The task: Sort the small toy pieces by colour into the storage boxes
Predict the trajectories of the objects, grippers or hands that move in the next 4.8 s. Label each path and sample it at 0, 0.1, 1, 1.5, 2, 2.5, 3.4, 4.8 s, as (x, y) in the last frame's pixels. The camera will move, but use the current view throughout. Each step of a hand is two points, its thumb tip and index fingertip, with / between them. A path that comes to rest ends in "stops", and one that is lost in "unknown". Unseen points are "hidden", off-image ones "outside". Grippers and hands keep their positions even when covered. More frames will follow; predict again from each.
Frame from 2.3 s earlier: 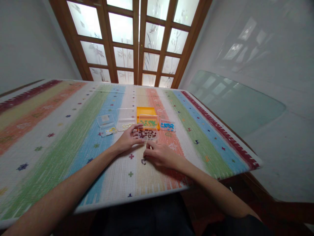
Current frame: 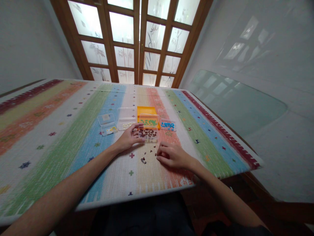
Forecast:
right hand: (160, 158)/(159, 158) (159, 157)/(159, 158) (155, 154)/(153, 156) (158, 154)/(153, 153) (147, 160)/(143, 161) (155, 160)/(151, 161) (146, 165)/(146, 159) (148, 138)/(145, 138)

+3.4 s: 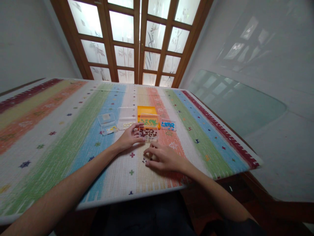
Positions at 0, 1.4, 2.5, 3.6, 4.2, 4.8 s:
right hand: (147, 164)/(146, 159) (148, 137)/(145, 138) (145, 133)/(142, 133) (157, 152)/(155, 150) (155, 154)/(152, 154) (157, 153)/(153, 154)

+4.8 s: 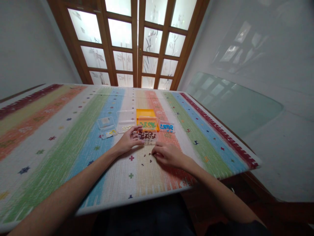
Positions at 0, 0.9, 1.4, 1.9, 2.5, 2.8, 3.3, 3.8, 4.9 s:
right hand: (156, 155)/(153, 156) (157, 155)/(155, 155) (156, 155)/(155, 156) (155, 142)/(153, 143) (145, 137)/(141, 133) (148, 137)/(141, 134) (147, 138)/(140, 135) (149, 135)/(142, 135) (153, 158)/(151, 160)

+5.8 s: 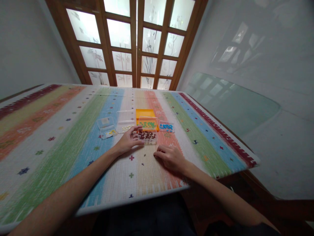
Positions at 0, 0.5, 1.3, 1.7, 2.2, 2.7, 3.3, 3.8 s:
small brown toy pieces: (155, 154) (155, 137) (153, 135) hidden hidden hidden hidden hidden
small brown toy pieces: (144, 160) (144, 160) (144, 160) (144, 160) (144, 160) (143, 159) (144, 158) (154, 131)
right hand: (157, 154)/(156, 157) (157, 140)/(154, 142) (156, 138)/(151, 140) (155, 142)/(151, 142) (154, 145)/(150, 144) (143, 161)/(145, 162) (146, 156)/(147, 161) (155, 132)/(153, 134)

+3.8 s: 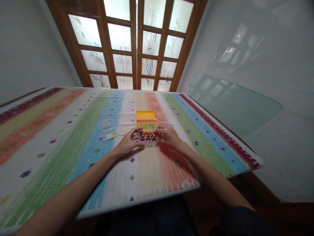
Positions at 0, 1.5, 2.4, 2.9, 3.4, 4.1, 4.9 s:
clear box of brown pieces: (148, 138) (151, 135) (156, 132) (158, 133) (162, 133) (160, 144) (159, 147)
left hand: (145, 145)/(143, 130) (147, 143)/(137, 120) (147, 143)/(138, 130) (148, 145)/(141, 133) (149, 147)/(146, 136) (146, 155)/(151, 139) (144, 154)/(148, 141)
right hand: (156, 134)/(153, 135) (156, 146)/(160, 119) (157, 146)/(159, 129) (156, 149)/(154, 138) (157, 150)/(156, 141) (157, 157)/(149, 142) (176, 124)/(181, 121)

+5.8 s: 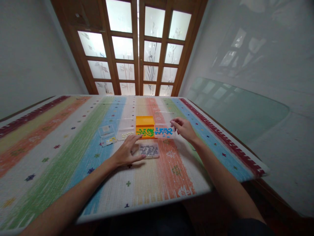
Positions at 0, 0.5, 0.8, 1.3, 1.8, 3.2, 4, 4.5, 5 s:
clear box of blue pieces: (163, 130) (151, 142) (150, 142) (151, 144) (151, 144) (149, 147) stops
left hand: (143, 155)/(143, 136) (146, 154)/(139, 127) (145, 154)/(139, 133) (144, 152)/(141, 142) (145, 152)/(148, 141) (144, 153)/(148, 141) (143, 158)/(148, 140) (123, 136)/(116, 116) (128, 138)/(126, 123)
right hand: (171, 122)/(171, 125) (157, 131)/(157, 135) (161, 145)/(156, 134) (154, 159)/(149, 141) (154, 154)/(149, 141) (155, 156)/(148, 142) (156, 158)/(148, 139) (154, 161)/(147, 136) (152, 160)/(149, 134)

